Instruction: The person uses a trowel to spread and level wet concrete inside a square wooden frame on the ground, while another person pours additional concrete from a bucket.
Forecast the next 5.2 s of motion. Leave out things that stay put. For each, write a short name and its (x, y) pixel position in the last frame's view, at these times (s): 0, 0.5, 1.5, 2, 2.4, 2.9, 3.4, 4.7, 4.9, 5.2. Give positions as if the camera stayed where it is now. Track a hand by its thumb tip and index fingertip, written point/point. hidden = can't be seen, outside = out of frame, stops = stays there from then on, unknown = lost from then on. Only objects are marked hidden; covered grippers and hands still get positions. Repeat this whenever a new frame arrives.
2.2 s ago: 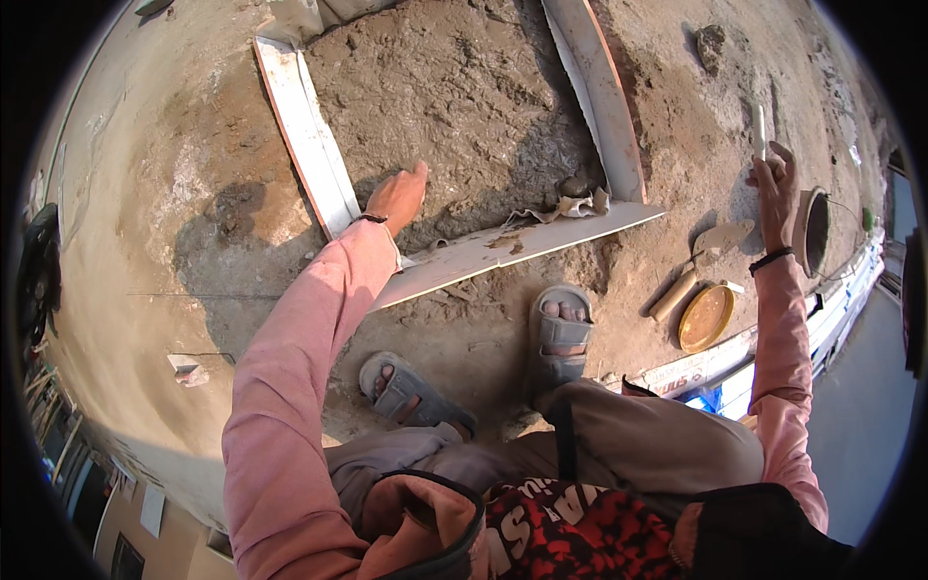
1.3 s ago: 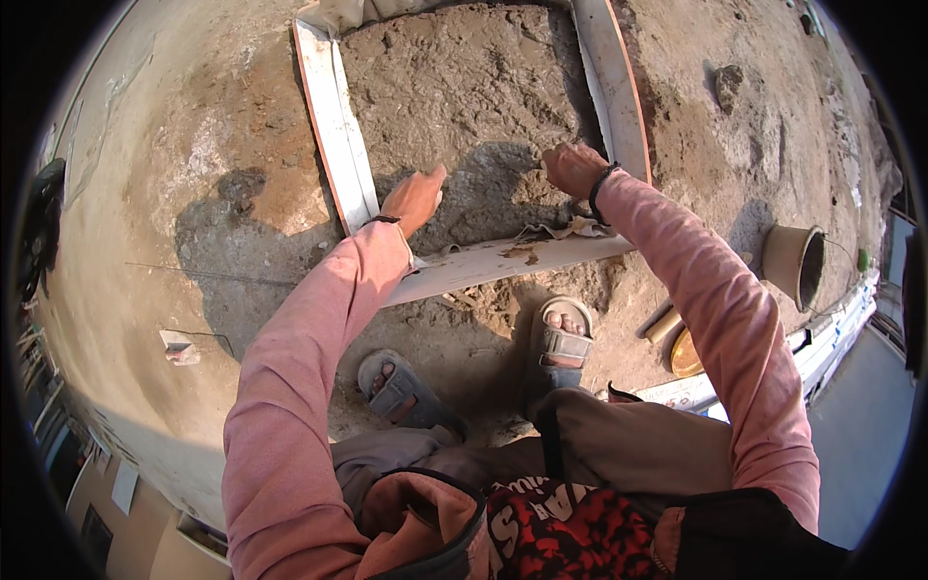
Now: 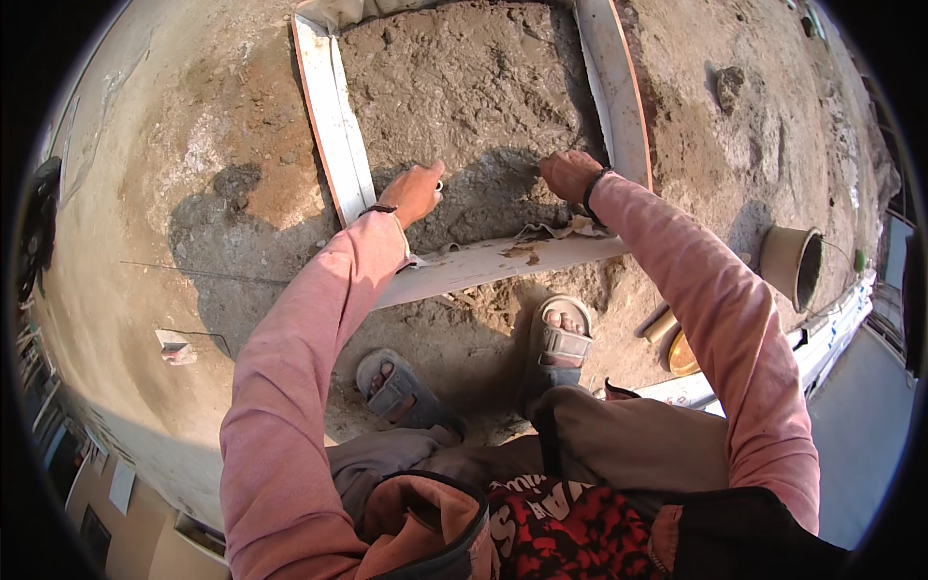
short white pipe: hidden hidden hidden hidden hidden (714, 123) (406, 59) (400, 68) (405, 57) (405, 57)
left hand: (437, 195)/(434, 175) (430, 201)/(425, 168) (412, 205)/(410, 171) (384, 191)/(383, 160) (278, 174)/(269, 148) (284, 227)/(262, 169) (289, 221)/(268, 169) (290, 224)/(268, 171) (290, 215)/(270, 162) (270, 224)/(258, 169)
right hand: (552, 174)/(553, 174) (553, 175)/(556, 168) (551, 169)/(549, 164) (746, 207)/(747, 208) (715, 305)/(718, 300) (712, 142)/(717, 127) (420, 56)/(419, 54) (413, 71)/(407, 54) (453, 49)/(456, 29) (705, 110)/(701, 113)

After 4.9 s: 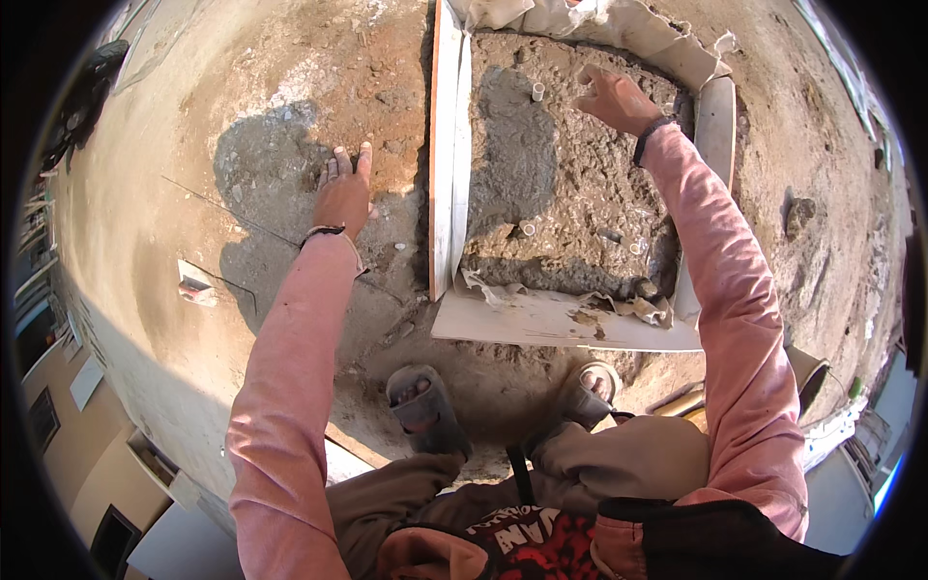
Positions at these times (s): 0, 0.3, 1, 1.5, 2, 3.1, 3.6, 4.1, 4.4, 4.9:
round yellow lid: (686, 422) (686, 422) (688, 441) (701, 439) (718, 435) stops
left hand: (365, 206)/(361, 145) (339, 207)/(345, 147) (330, 196)/(334, 137) (326, 202)/(326, 140) (341, 213)/(335, 145) (356, 219)/(353, 153) unknown
right hand: (578, 101)/(586, 81) (774, 234)/(768, 233) (719, 424)/(715, 424) (737, 370)/(744, 358) (788, 328)/(794, 320) (627, 114)/(622, 106) (633, 117)/(631, 103) (632, 112)/(631, 109) (634, 114)/(633, 103) (744, 202)/(752, 201)

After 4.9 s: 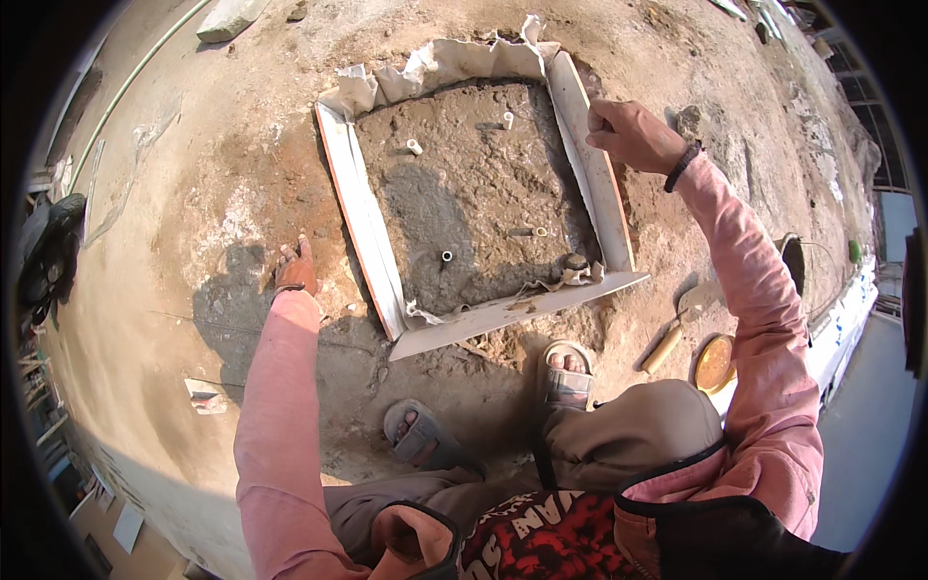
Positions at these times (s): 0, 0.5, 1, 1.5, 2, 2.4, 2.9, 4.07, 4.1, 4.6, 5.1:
left hand: (322, 282)/(304, 230) (330, 145)/(320, 160) (326, 190)/(327, 193) (347, 174)/(337, 186) (346, 166)/(348, 165) (344, 157)/(343, 156) (340, 159)/(338, 155) (390, 218)/(386, 213) (387, 217)/(384, 212) (383, 210)/(373, 197) (395, 231)/(384, 217)
right hand: (600, 141)/(608, 137) (482, 523)/(459, 501) (486, 473)/(463, 445) (492, 459)/(466, 423) (492, 424)/(470, 383) (576, 217)/(560, 172) (521, 262)/(514, 216) (482, 437)/(450, 391) (484, 439)/(450, 391) (464, 403)/(430, 362) (451, 380)/(426, 345)

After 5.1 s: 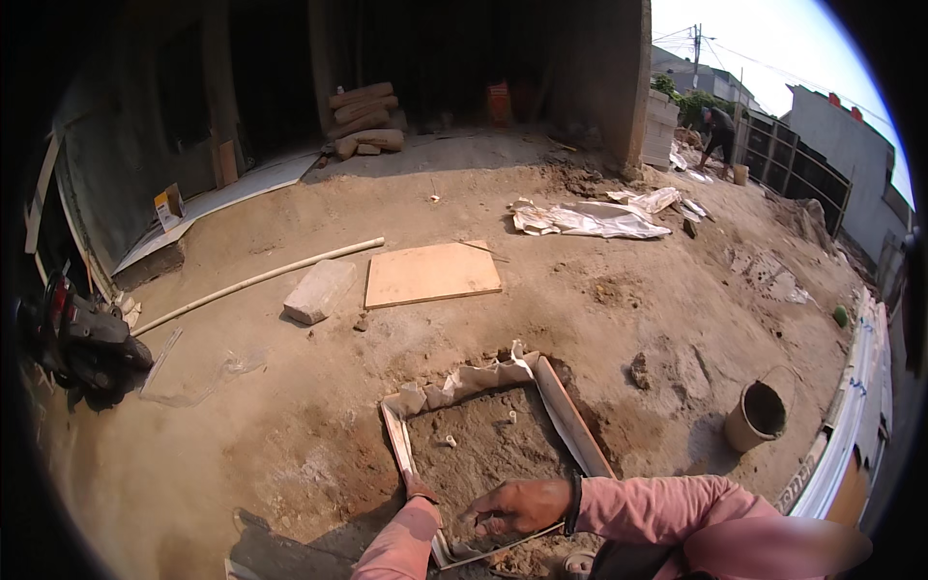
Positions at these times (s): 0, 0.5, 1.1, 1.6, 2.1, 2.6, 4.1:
left hand: (437, 500)/(427, 491) (422, 469)/(420, 467) (389, 469)/(385, 458) (401, 472)/(392, 463) (393, 476)/(385, 467) (390, 480)/(382, 470) (389, 479)/(380, 473)
right hand: (485, 529)/(471, 520) (479, 526)/(468, 513) (471, 524)/(462, 511) (469, 523)/(461, 511) (469, 534)/(461, 522) (469, 537)/(456, 523) (506, 568)/(511, 554)

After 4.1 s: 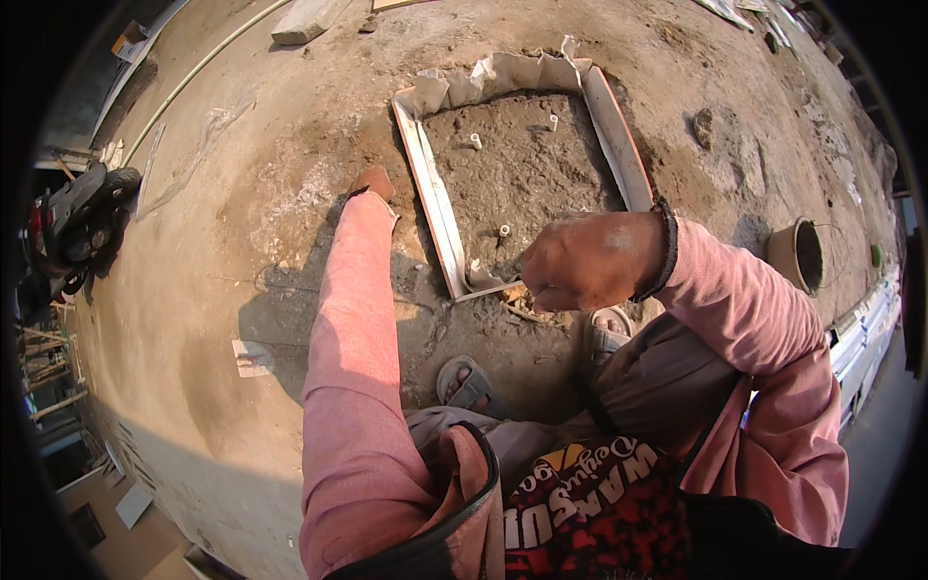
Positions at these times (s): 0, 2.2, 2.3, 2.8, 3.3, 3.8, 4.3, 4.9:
left hand: (392, 191)/(382, 184) (393, 189)/(382, 185) (408, 183)/(396, 180) (385, 188)/(375, 186) (407, 191)/(404, 187) (442, 192)/(433, 188) (525, 343)/(530, 322) (505, 311)/(516, 283)
right hand: (547, 311)/(552, 290) (554, 360)/(520, 346) (613, 289)/(586, 273) (536, 234)/(529, 216) (519, 164)/(524, 173) (687, 176)/(650, 162) (600, 283)/(614, 270) (586, 277)/(613, 267)

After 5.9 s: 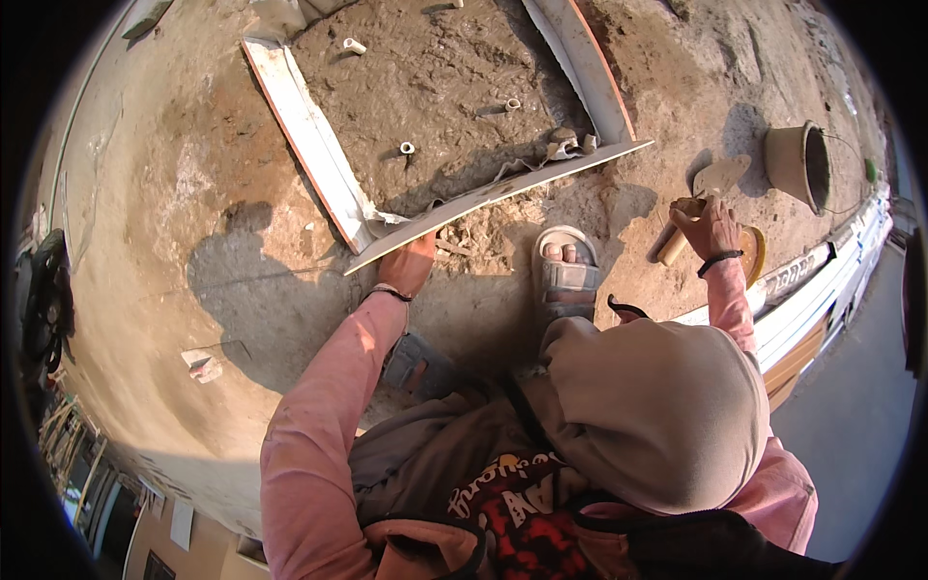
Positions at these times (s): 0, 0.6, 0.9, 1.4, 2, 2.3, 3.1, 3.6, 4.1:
trowel with wooden handle: (710, 186) (710, 186) (710, 186) (710, 186) (710, 186) (710, 186) (697, 204) (724, 209) (638, 152)
orange brick fragment: hidden hidden hidden (467, 233) (576, 258) hidden hidden (687, 301) (687, 301)
left hand: (419, 243)/(425, 215) (449, 245)/(419, 221) (447, 242)/(419, 221) (441, 248)/(418, 231) (485, 320)/(487, 285) (448, 258)/(453, 208) (399, 176)/(389, 159) (413, 157)/(403, 156) (413, 154)/(409, 154)
right hand: (676, 215)/(703, 202) (459, 245)/(461, 216) (464, 233)/(464, 206) (464, 237)/(463, 210) (599, 265)/(596, 252) (691, 315)/(692, 310) (682, 243)/(691, 246) (701, 260)/(707, 259) (681, 223)/(681, 175)

